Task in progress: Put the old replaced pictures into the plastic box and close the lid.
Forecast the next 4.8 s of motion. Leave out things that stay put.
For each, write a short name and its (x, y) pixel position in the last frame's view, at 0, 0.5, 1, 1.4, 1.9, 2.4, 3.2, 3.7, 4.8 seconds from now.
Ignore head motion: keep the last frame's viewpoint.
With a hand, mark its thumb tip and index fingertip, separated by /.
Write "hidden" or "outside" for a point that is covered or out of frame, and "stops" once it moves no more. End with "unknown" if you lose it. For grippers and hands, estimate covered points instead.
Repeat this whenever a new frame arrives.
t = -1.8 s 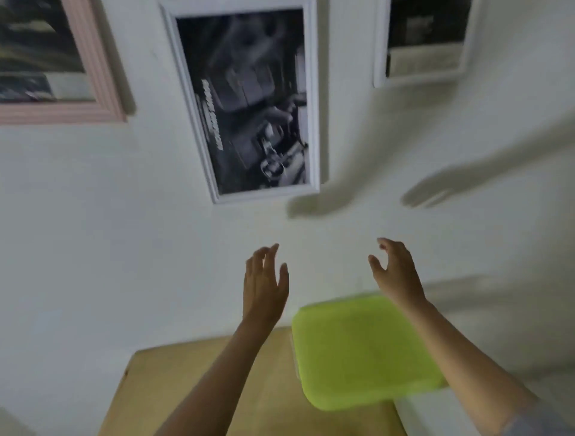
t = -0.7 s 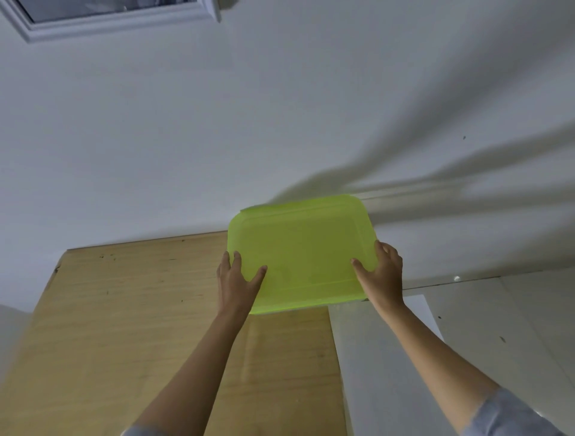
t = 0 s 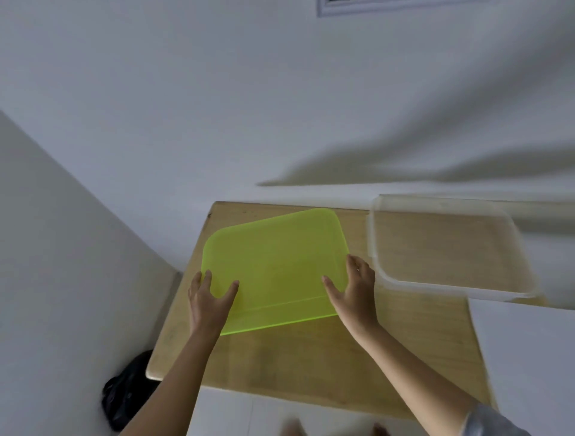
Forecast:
green plastic lid: (277, 271) (256, 301) (255, 296) stops
white sheet of paper: (535, 373) (535, 373) (535, 373) (535, 373) (546, 408) (550, 414) outside (479, 251) (434, 251)
left hand: (236, 283)/(207, 272) (220, 313)/(193, 298) (312, 286)/(306, 273) (524, 364)/(516, 336) (509, 356)/(474, 331) (479, 347)/(445, 310) (503, 342)/(480, 312) (415, 238)/(398, 219) (419, 261)/(401, 232)
right hand: (325, 277)/(345, 257) (304, 314)/(324, 291) (397, 301)/(398, 282) outside outside outside outside (564, 234)/(574, 220) (456, 257)/(464, 240)

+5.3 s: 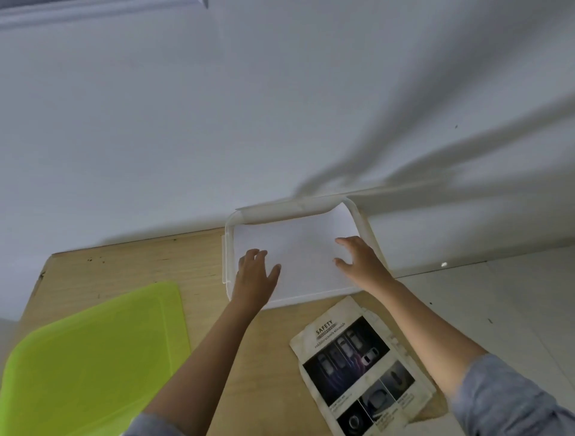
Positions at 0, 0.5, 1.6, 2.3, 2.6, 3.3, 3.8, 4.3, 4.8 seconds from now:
printed car brochure page: (361, 370) (361, 382) (348, 400) (307, 255) (297, 249) (297, 256) stops
left hand: (278, 262)/(264, 248) (320, 383)/(299, 358) (310, 395)/(291, 370) (271, 267)/(247, 245) (263, 258)/(238, 241) (274, 281)/(258, 272) (283, 270)/(268, 256) (284, 267)/(271, 252) (280, 273)/(270, 256)
right hand: (335, 256)/(336, 236) (404, 355)/(402, 328) (388, 405)/(386, 365) (348, 230)/(337, 206) (331, 216)/(314, 201) (318, 251)/(317, 228) (319, 266)/(318, 240) (326, 270)/(325, 245) (329, 269)/(324, 245)

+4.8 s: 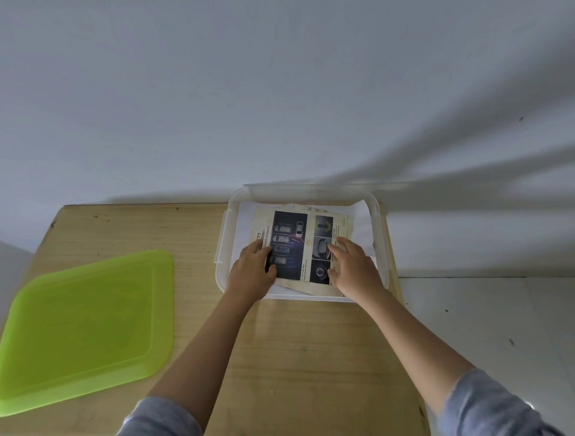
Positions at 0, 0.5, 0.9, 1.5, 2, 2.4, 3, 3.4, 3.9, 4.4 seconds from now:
green plastic lid: (88, 329) (88, 329) (88, 329) (74, 334) (194, 268) (295, 254) (300, 248) (302, 245) (302, 250) (304, 252)
left hand: (274, 261)/(268, 242) (223, 248)/(222, 233) (40, 324)/(13, 311) (16, 351)/outside (139, 280)/(108, 267) (243, 259)/(213, 241) (252, 253)/(218, 230) (253, 251)/(222, 231) (247, 260)/(220, 237) (265, 280)/(226, 239)
right hand: (328, 266)/(329, 238) (278, 247)/(278, 223) (147, 307)/(163, 277) (128, 334)/(148, 316) (254, 274)/(270, 252) (355, 263)/(385, 242) (359, 258)/(387, 235) (363, 253)/(387, 233) (360, 260)/(396, 229) (350, 268)/(384, 239)

